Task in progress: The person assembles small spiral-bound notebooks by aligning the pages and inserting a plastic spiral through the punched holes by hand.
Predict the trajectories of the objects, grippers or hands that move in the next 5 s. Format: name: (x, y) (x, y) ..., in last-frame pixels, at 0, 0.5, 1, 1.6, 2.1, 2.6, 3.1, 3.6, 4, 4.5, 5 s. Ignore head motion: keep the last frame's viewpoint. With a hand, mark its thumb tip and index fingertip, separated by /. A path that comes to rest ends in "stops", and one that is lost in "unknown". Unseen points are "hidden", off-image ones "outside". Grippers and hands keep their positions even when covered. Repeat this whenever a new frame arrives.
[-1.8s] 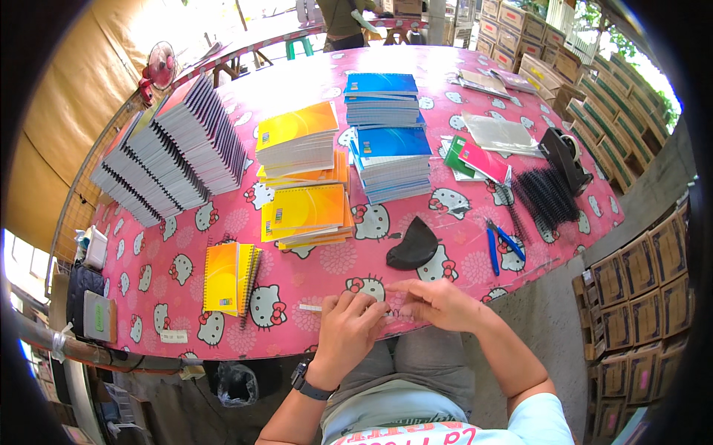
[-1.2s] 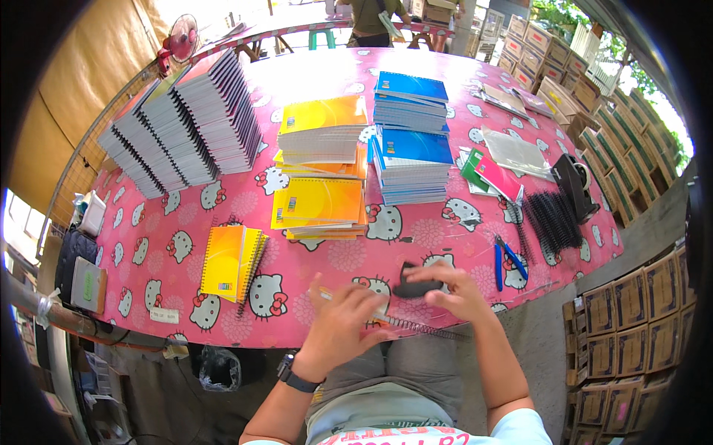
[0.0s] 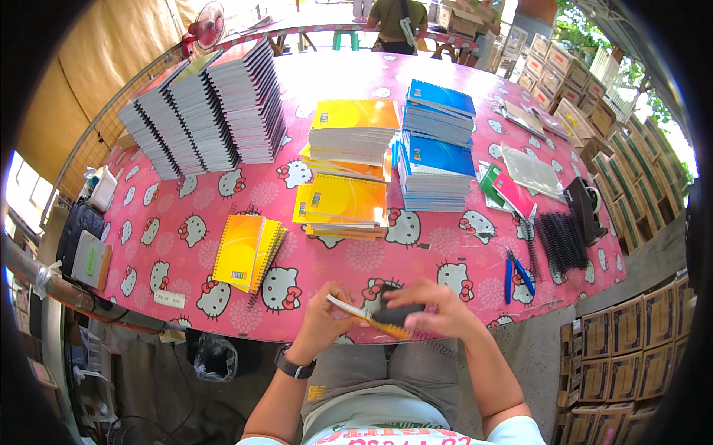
black rubber pad: (394, 307) (382, 303) (413, 261) (419, 271) stops
small yellow notebook: (369, 318) (369, 319) (381, 314) (383, 318) (348, 305) (245, 242) stops
small yellow notebook: (340, 200) (340, 200) (340, 200) (340, 200) (340, 200) (340, 200) (331, 200) (359, 278) (361, 291) stops
black plastic spiral: (407, 333) (401, 335) (388, 314) (400, 317) hidden hidden hidden hidden hidden hidden hidden
black plastic spiral: hidden hidden hidden hidden hidden hidden hidden (531, 230) (511, 255) (438, 298) (435, 301)
left hand: (366, 322)/(344, 304) (367, 321)/(346, 304) (374, 318)/(357, 300) (384, 322)/(378, 309) (323, 289)/(313, 279) (282, 203)/(276, 194) (302, 192)/(296, 179) (334, 288)/(329, 275) (339, 293)/(333, 282) (345, 293)/(335, 283) unknown
right hand: (406, 335)/(394, 310) (391, 322)/(382, 298) (396, 320)/(394, 283) (378, 327)/(390, 307) (367, 321)/(374, 269) (430, 274)/(445, 245) (480, 267)/(485, 253) (530, 239)/(535, 240) (511, 258)/(511, 233) (426, 302)/(424, 287) (422, 306)/(421, 295)

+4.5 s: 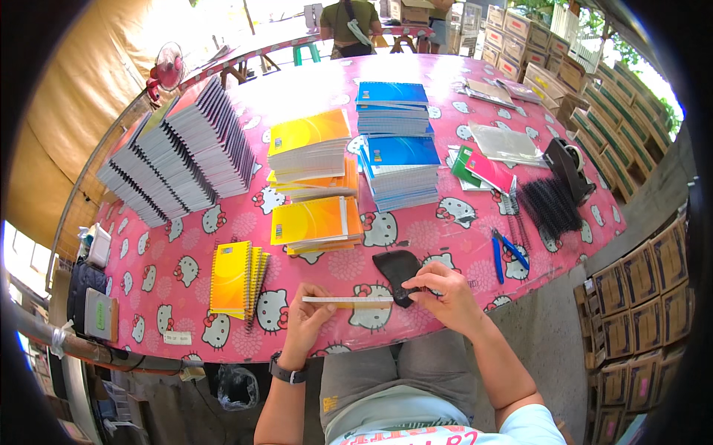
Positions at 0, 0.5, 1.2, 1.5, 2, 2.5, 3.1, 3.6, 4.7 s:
black rubber pad: (398, 271) (398, 271) (398, 271) (398, 271) (398, 271) (398, 278) (393, 332) (374, 328) (381, 268)
small yellow notebook: (348, 301) (349, 301) (350, 301) (349, 324) (341, 313) (341, 316) (344, 318) (340, 320) (358, 313)
black plastic spiral: (423, 293) (422, 296) (422, 299) (411, 317) (405, 315) (408, 323) hidden hidden (389, 314)
right hand: (413, 299)/(407, 285) (411, 303)/(406, 293) (411, 307)/(398, 279) (405, 314)/(392, 285) (394, 320)/(399, 311) (411, 309)/(393, 273) (405, 343)/(386, 324) (387, 337)/(370, 320) (387, 290)/(384, 266)

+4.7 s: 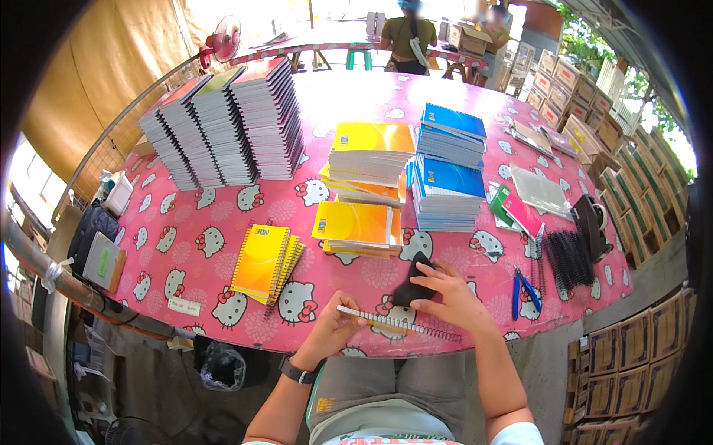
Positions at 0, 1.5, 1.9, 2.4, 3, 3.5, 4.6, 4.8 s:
black rubber pad: (413, 283) (418, 287) (418, 287) (410, 283) (429, 266) stops
small yellow notebook: (381, 322) (398, 330) (390, 338) (242, 241) (260, 259) stops
small yellow notebook: (351, 222) (351, 222) (351, 222) (351, 222) (351, 222) (336, 230) (393, 311) (398, 310)
black plastic spiral: (410, 328) (415, 332) (392, 331) (226, 223) (241, 257) (241, 257) hidden hidden
left hand: (366, 320)/(356, 310) (402, 332)/(395, 317) (399, 335)/(389, 322) (227, 263)/(217, 253) (315, 230)/(301, 210) (312, 232)/(279, 201) (387, 312)/(397, 298) (386, 313)/(399, 305)
right hand: (413, 305)/(414, 282) (398, 334)/(406, 320) (400, 338)/(401, 325) (407, 319)/(410, 280) (421, 293)/(427, 274) (414, 305)/(414, 295) (416, 284)/(416, 281) (508, 247)/(513, 245)

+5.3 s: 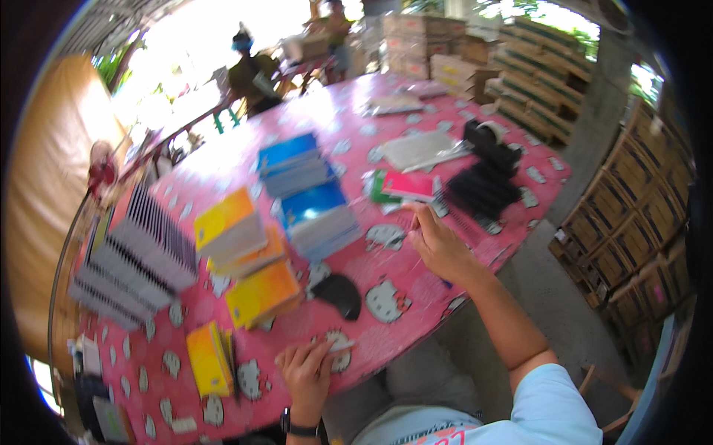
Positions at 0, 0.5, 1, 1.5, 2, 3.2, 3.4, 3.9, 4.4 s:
black rubber pad: (339, 295) (339, 295) (339, 295) (341, 306) (366, 311) (340, 337) (336, 344) (330, 337) (338, 282)
small yellow notebook: (320, 353) (320, 351) (320, 355) (321, 353) (321, 354) (313, 356) (305, 350) (312, 347) (332, 348)
black plastic spiral: (417, 220) (374, 331) (372, 345) (371, 354) (371, 357) (353, 357) (355, 350) (338, 343) (323, 336)
left hand: (332, 353)/(329, 344) (340, 353)/(338, 343) (357, 356)/(353, 341) (359, 355)/(355, 343) (353, 357)/(343, 347) (336, 358)/(304, 332) (312, 350)/(267, 328) (299, 344)/(292, 329) (308, 346)/(303, 333)
right hand: (413, 240)/(406, 221) (375, 340)/(364, 334) (366, 347)/(350, 330) (352, 329)/(331, 300) (372, 334)/(361, 311) (343, 351)/(336, 335) (338, 344)/(329, 333) (333, 334)/(325, 326) (340, 334)/(330, 308)

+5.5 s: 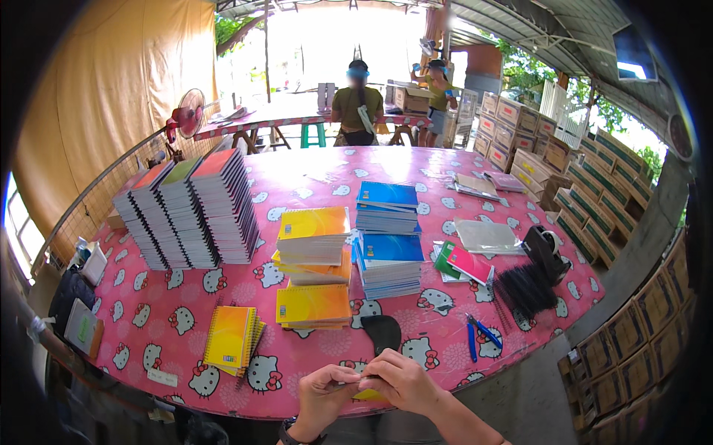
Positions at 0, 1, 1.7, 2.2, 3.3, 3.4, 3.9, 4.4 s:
small yellow notebook: (363, 389) (233, 337) stops
small yellow notebook: (313, 304) (313, 304) (337, 332) (358, 369) (364, 378) (362, 379) (366, 375) (352, 383)
black plastic spiral: (368, 379) (211, 327) (219, 329) hidden hidden hidden hidden hidden
black plastic spiral: hidden hidden hidden hidden hidden (488, 297) (509, 288) (413, 378)
left hand: (361, 384)/(355, 376) (250, 298)/(249, 295) (307, 321)/(302, 316) (356, 373)/(362, 359) (376, 381)/(378, 374) (376, 381)/(378, 374) (377, 379)/(382, 370) (361, 387)/(372, 377)
right hand: (360, 385)/(366, 373) (411, 365)/(412, 350) (400, 361)/(407, 342) (378, 355)/(378, 350) (496, 293)/(502, 291) (491, 298)/(499, 293) (512, 288)/(512, 276) (413, 383)/(406, 372)

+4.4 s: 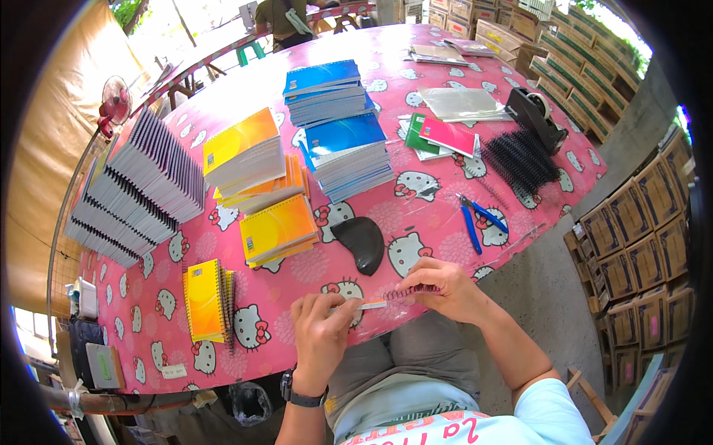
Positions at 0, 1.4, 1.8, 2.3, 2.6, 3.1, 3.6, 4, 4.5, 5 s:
black rubber pad: (361, 243) (351, 255) (368, 258) (388, 309) (367, 303) (354, 296) (351, 283) (389, 231) stops
small yellow notebook: (343, 309) (337, 308) (337, 305) (335, 310) (339, 313) (337, 305) (346, 301) (357, 297) (355, 315) (342, 319)
black plastic spiral: (409, 291) (397, 311) (387, 312) (364, 313) (375, 318) (358, 311) (338, 297) (362, 290) (360, 305) hidden
left hand: (352, 314)/(360, 301) (379, 315)/(374, 305) (381, 318)/(374, 300) (357, 316)/(341, 289) (351, 318)/(331, 283) (308, 308)/(300, 291) (308, 305)/(306, 290) (339, 297)/(334, 282) (353, 314)/(349, 303) (294, 304)/(294, 297)
right hand: (410, 298)/(398, 286) (365, 278)/(344, 245) (377, 278)/(367, 252) (394, 316)/(378, 298) (380, 312)/(369, 292) (364, 305)/(352, 283) (365, 298)/(352, 269) (357, 301)/(347, 274) (349, 318)/(357, 298) (346, 314)/(341, 271)

